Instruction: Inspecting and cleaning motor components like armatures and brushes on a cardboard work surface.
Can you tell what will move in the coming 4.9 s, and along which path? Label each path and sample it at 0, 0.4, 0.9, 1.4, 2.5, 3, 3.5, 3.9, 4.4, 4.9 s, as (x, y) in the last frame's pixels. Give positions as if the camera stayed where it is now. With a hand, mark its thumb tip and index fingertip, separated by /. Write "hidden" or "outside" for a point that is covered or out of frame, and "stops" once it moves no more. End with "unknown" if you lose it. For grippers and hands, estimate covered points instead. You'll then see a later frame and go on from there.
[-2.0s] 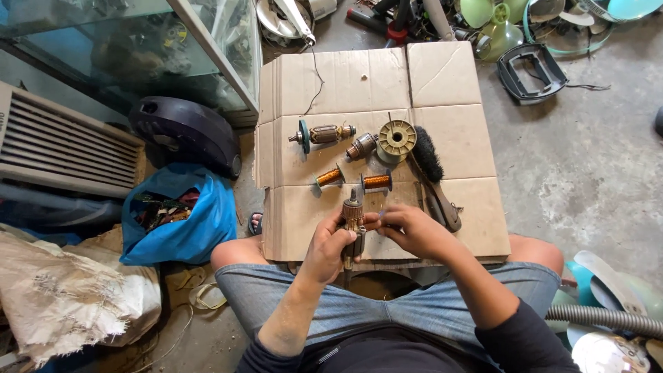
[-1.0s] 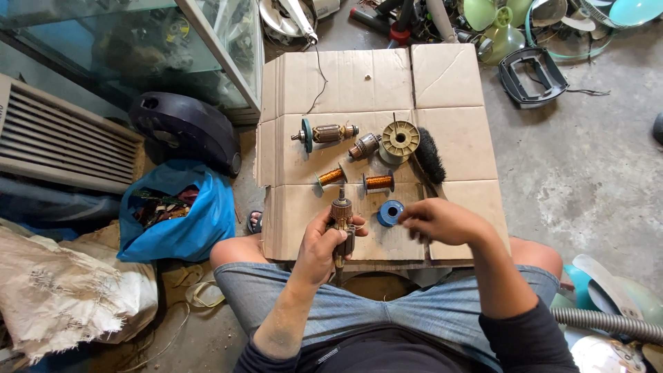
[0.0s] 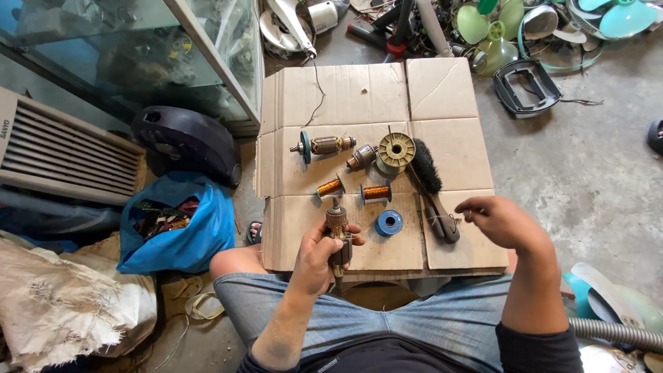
motor armature with long bare shaft: (338, 240) (355, 243) (361, 246) (360, 242) (358, 238) (359, 232) (366, 233) (374, 241) (370, 242) (358, 236)
left hand: (339, 240)/(346, 226) (358, 247)/(366, 229) (363, 248)/(371, 229) (357, 252)/(367, 225) (355, 245)/(364, 221) (359, 236)/(362, 217) (368, 241)/(370, 221) (375, 250)/(380, 228) (373, 254)/(372, 224) (359, 236)/(362, 222)
right hand: (470, 215)/(458, 211) (426, 224)/(418, 202) (378, 253)/(374, 241) (380, 251)/(378, 242) (380, 254)/(374, 244) (383, 264)/(376, 251) (388, 263)/(381, 250) (391, 248)/(385, 237) (389, 242)/(389, 237) (389, 271)/(385, 262)

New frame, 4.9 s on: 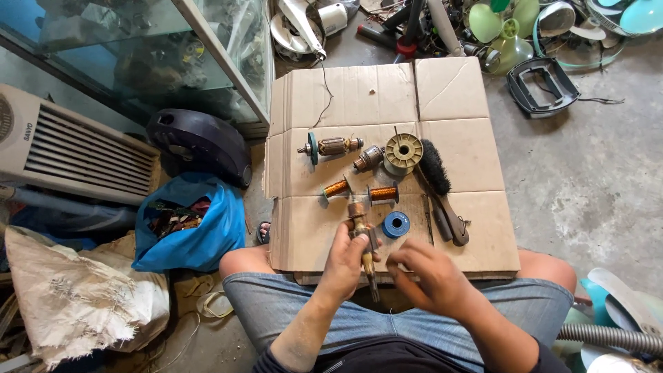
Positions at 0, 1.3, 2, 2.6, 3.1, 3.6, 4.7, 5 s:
left hand: (364, 238)/(367, 225) (379, 249)/(371, 214) (380, 250)/(368, 212) (373, 252)/(366, 213) (378, 255)/(368, 209) (371, 255)/(372, 214) (384, 262)/(384, 218) (380, 263)/(379, 221)
right hand: (393, 274)/(390, 265) (396, 289)/(393, 285) (384, 268)/(384, 237) (387, 268)/(380, 252) (395, 271)/(385, 261) (392, 279)/(380, 262) (390, 246)/(383, 242) (389, 233)/(378, 234)

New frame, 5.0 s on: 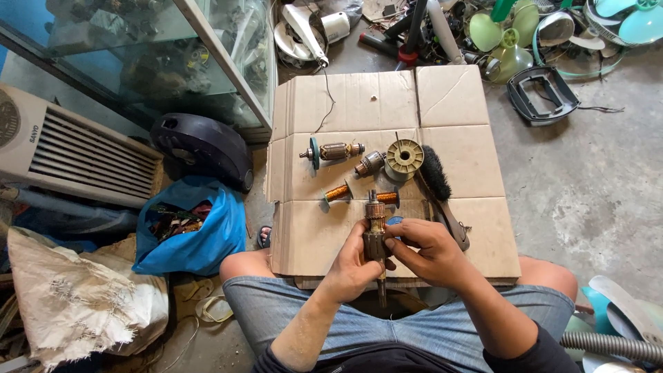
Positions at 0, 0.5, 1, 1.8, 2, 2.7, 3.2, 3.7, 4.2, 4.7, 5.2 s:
left hand: (382, 267)/(381, 226) (380, 262)/(377, 221) (375, 242)/(377, 226) (371, 232)/(373, 224) (372, 230)/(374, 222) (375, 236)/(377, 224) (382, 252)/(384, 227) (383, 257)/(389, 235) (385, 256)/(390, 245) (378, 253)/(386, 246) (368, 247)/(381, 236)
right hand: (391, 238)/(381, 239) (391, 235)/(384, 233) (387, 238)/(383, 237) (391, 248)/(385, 245) (393, 251)/(384, 246) (390, 263)/(388, 254) (395, 257)/(395, 254) (395, 244)/(392, 240) (396, 259)/(392, 251) (398, 256)/(394, 251) (393, 259)/(393, 255)

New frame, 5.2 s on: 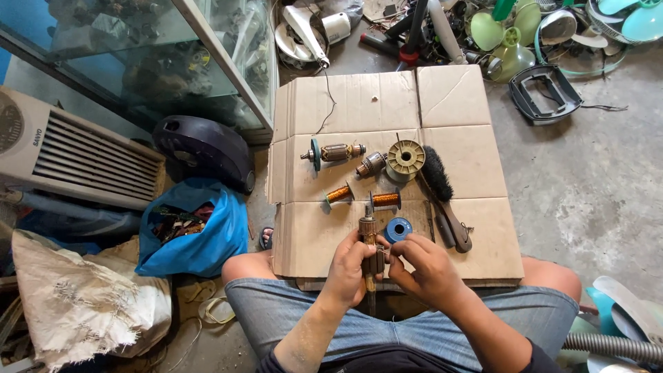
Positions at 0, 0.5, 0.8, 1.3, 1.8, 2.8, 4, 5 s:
left hand: (369, 248)/(382, 237) (369, 247)/(380, 238) (369, 245)/(378, 236) (368, 234)/(376, 227) (374, 234)/(385, 237) (375, 240)/(385, 239) (373, 232)/(383, 235) (365, 239)/(374, 236)
right hand: (394, 260)/(394, 256) (388, 272)/(386, 260) (387, 274)/(384, 257) (385, 280)/(384, 267) (392, 272)/(387, 258) (392, 249)/(395, 248) (392, 254)/(387, 249) (401, 220)/(398, 219)

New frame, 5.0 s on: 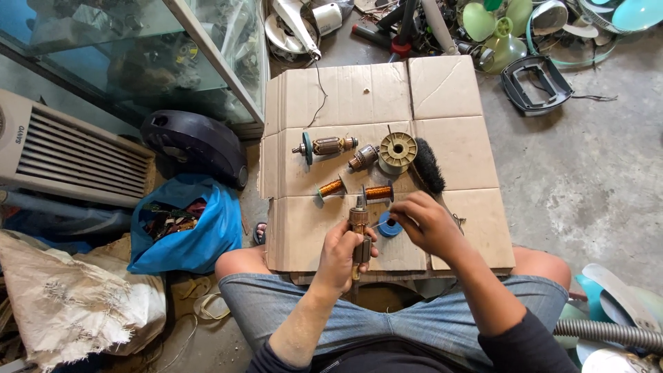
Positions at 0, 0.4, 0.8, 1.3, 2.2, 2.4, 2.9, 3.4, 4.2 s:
small blue wire spool: (390, 224) (390, 224) (377, 228) (364, 218) (391, 226) (395, 223) (396, 216) stops
left hand: (359, 231)/(368, 228) (353, 237)/(362, 231) (354, 237)/(364, 229) (346, 236)/(355, 228) (347, 240)/(355, 231) (348, 239)/(356, 230) (359, 243)/(368, 235) (355, 241)/(364, 232) (351, 240)/(359, 232)
right hand: (394, 211)/(392, 211) (390, 191)/(396, 198) (385, 215)/(378, 206) (403, 195)/(402, 188) (394, 237)/(388, 214) (405, 236)/(400, 216) (404, 209)/(400, 206) (399, 229)/(388, 227) (405, 235)/(395, 238)

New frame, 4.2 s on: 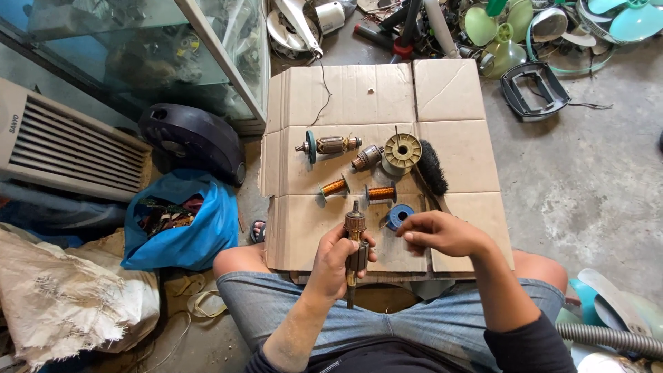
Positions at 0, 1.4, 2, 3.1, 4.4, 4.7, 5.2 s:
motor armature with long bare shaft: (356, 250) (355, 248) (353, 247) (348, 250) (339, 249) stops
small blue wire spool: (400, 217) (390, 216) (374, 218) (374, 218) (365, 216) stops
left hand: (357, 241)/(364, 234) (356, 240)/(364, 233) (352, 237)/(360, 230) (348, 241)/(356, 234) (339, 239)/(347, 232) stops
right hand: (409, 237)/(399, 240) (400, 215)/(386, 220) (403, 198)/(395, 186) (385, 202)/(385, 198) (380, 216)/(369, 201) (375, 225)/(365, 217) (364, 232)/(361, 198)

